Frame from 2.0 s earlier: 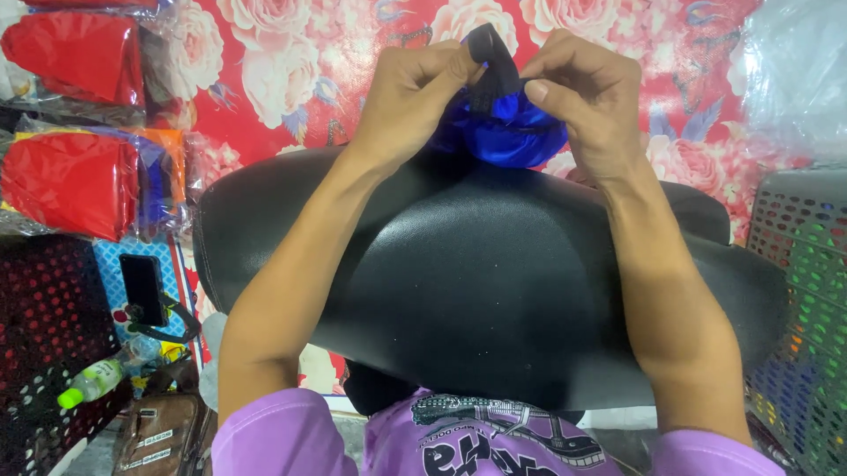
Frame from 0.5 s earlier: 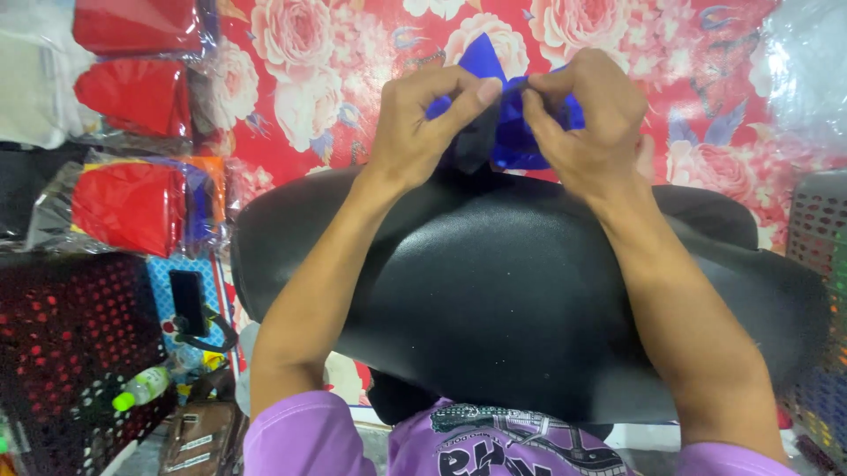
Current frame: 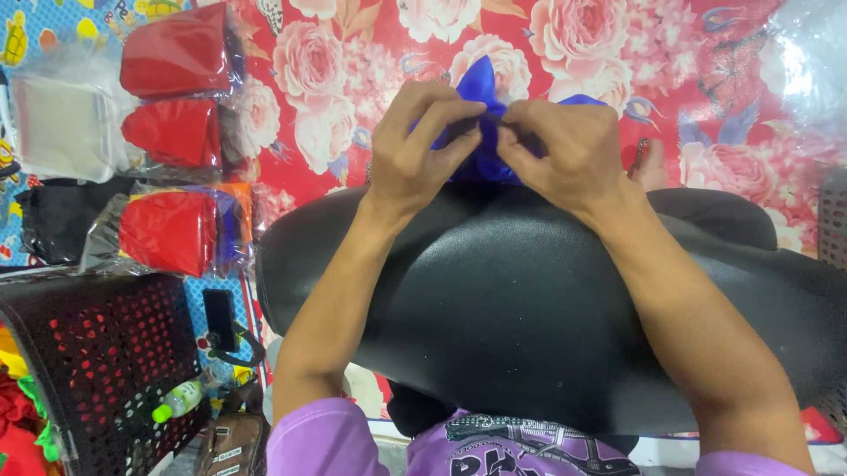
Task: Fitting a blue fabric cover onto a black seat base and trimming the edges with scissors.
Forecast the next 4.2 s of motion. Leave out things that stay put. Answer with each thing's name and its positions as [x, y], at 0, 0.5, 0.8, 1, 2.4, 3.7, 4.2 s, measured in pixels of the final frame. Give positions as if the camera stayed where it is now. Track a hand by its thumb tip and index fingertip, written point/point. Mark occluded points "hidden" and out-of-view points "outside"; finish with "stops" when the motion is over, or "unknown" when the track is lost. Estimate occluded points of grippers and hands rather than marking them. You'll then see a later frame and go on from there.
blue fabric seat cover with black elastic edge: [487, 126] [466, 120] [510, 108] [491, 114] [500, 109] [479, 132] [499, 124]
left hand: [476, 113]/[475, 104] [411, 69]/[408, 76] [411, 71]/[409, 84] [401, 72]/[404, 76] [400, 93]/[382, 132] [433, 110]/[429, 115] [450, 129]/[449, 100]
right hand: [509, 117]/[505, 117] [490, 125]/[504, 114] [609, 79]/[611, 78] [585, 88]/[588, 96] [617, 109]/[625, 123] [522, 108]/[524, 108] [575, 91]/[572, 105]

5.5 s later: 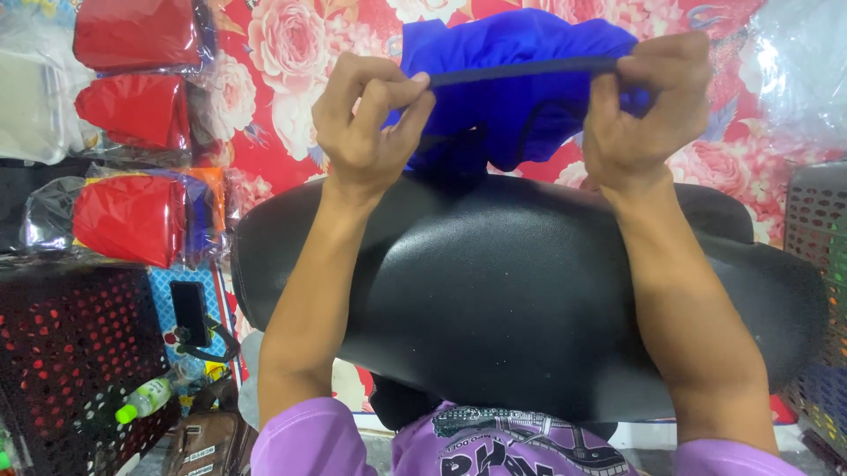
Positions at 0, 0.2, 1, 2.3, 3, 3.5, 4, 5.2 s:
blue fabric seat cover with black elastic edge: [510, 93] [506, 90] [475, 112] [501, 110] [485, 107] [494, 102] [486, 96] [486, 105]
left hand: [416, 65]/[408, 88] [422, 67]/[413, 94] [439, 83]/[440, 71] [444, 98]/[439, 86] [451, 85]/[448, 95] [426, 79]/[418, 104] [392, 63]/[386, 92] [444, 66]/[446, 54]
right hand: [622, 64]/[628, 69] [633, 62]/[643, 57] [527, 86]/[528, 79] [585, 52]/[590, 69] [534, 81]/[543, 91] [561, 73]/[566, 84] [591, 66]/[593, 76] [537, 59]/[544, 58]

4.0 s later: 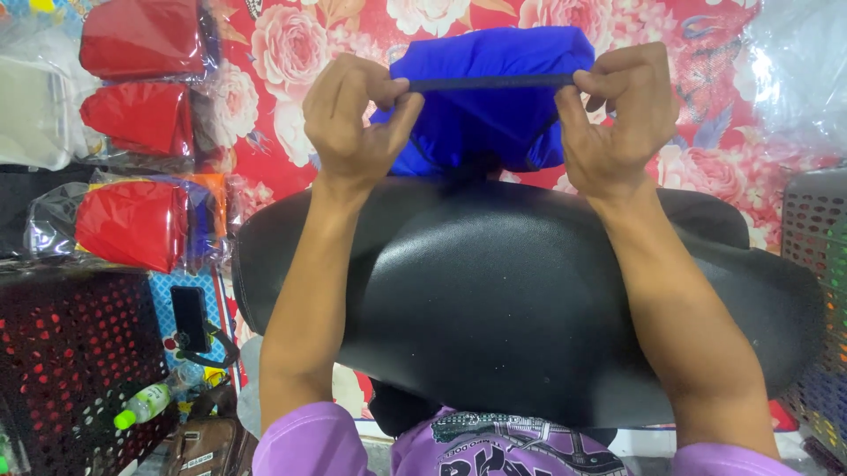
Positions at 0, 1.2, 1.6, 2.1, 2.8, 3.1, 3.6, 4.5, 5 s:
blue fabric seat cover with black elastic edge: [483, 103] [483, 112] [486, 117] [474, 114] [508, 94] [495, 93] [495, 91] [487, 84] [482, 95]
left hand: [392, 72]/[386, 100] [442, 75]/[444, 63] [430, 79]/[432, 95] [423, 70]/[435, 53] [487, 120]/[458, 97] [468, 107]/[460, 118] [428, 84]/[421, 112] [363, 56]/[364, 84] [424, 69]/[413, 70]
right hand: [585, 74]/[587, 85] [533, 68]/[540, 67] [536, 65]/[566, 113] [518, 99]/[528, 86] [548, 78]/[559, 92] [513, 103]/[530, 113] [572, 75]/[570, 84] [615, 50]/[616, 63] [548, 52]/[567, 42]

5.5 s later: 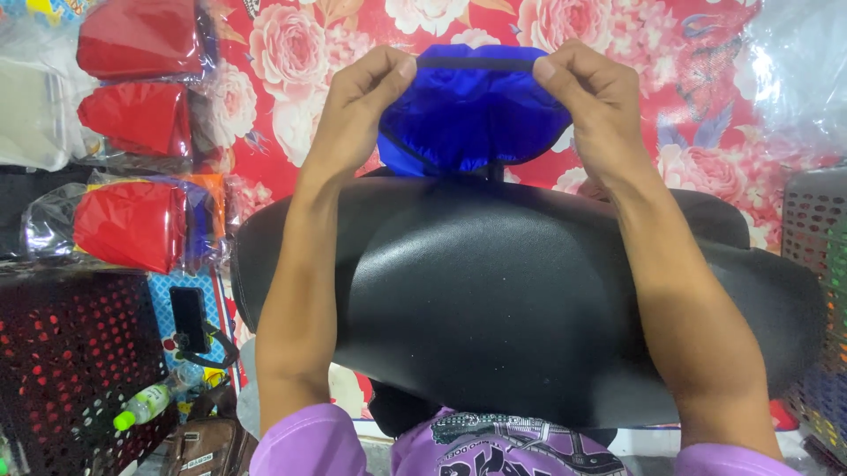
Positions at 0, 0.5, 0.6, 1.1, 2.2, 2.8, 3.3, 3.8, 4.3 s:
blue fabric seat cover with black elastic edge: [474, 110] [470, 107] [474, 104] [482, 106] [482, 90] [491, 85] [507, 93] [491, 112] [493, 111]
left hand: [410, 63]/[409, 91] [390, 48]/[387, 81] [387, 47]/[391, 77] [441, 82]/[444, 87] [466, 109]/[456, 124] [392, 65]/[384, 91] [444, 81]/[451, 84] [437, 80]/[437, 98] [419, 70]/[418, 90]
right hand: [541, 64]/[546, 92] [564, 46]/[569, 78] [574, 43]/[572, 61] [535, 75]/[540, 78] [513, 108]/[530, 117] [630, 52]/[624, 76] [585, 61]/[585, 69] [546, 73]/[551, 102] [571, 62]/[576, 88]

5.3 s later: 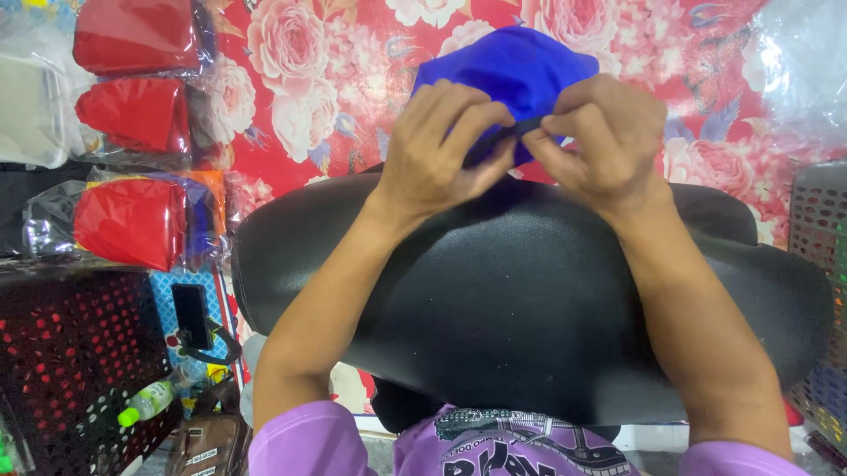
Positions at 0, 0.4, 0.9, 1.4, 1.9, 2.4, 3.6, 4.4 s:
blue fabric seat cover with black elastic edge: [506, 86] [502, 82] [502, 80] [506, 75] [491, 94] [489, 103] [510, 85] [514, 80]
left hand: [510, 123]/[501, 120] [453, 95]/[439, 117] [408, 72]/[405, 86] [387, 53]/[386, 73] [433, 84]/[432, 83] [405, 62]/[401, 83] [466, 125]/[457, 93] [408, 75]/[406, 88]
right hand: [535, 106]/[561, 125] [569, 73]/[568, 83] [622, 47]/[613, 67] [647, 28]/[636, 48] [548, 78]/[548, 72] [579, 63]/[575, 66] [568, 76]/[577, 91] [622, 58]/[606, 74]

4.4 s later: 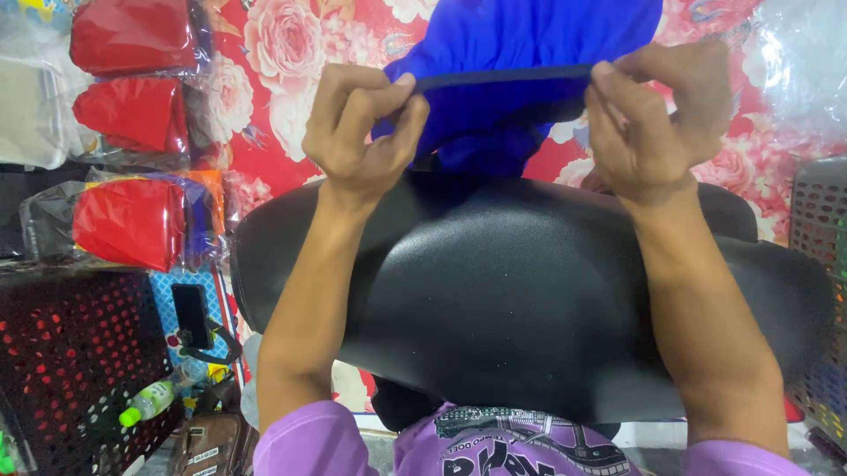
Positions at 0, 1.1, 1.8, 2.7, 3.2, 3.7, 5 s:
blue fabric seat cover with black elastic edge: [510, 77] [494, 87] [488, 114] [495, 104] [523, 83] [504, 75] [501, 80]
left hand: [403, 73]/[401, 86] [416, 61]/[413, 37] [409, 72]/[404, 100] [415, 62]/[423, 62] [483, 109]/[488, 104] [449, 103]/[443, 115] [376, 62]/[372, 83]
right hand: [619, 54]/[603, 70] [582, 39]/[603, 45] [573, 72]/[578, 85] [578, 63]/[582, 68] [515, 106]/[539, 113] [486, 133]/[514, 121] [632, 29]/[607, 35]

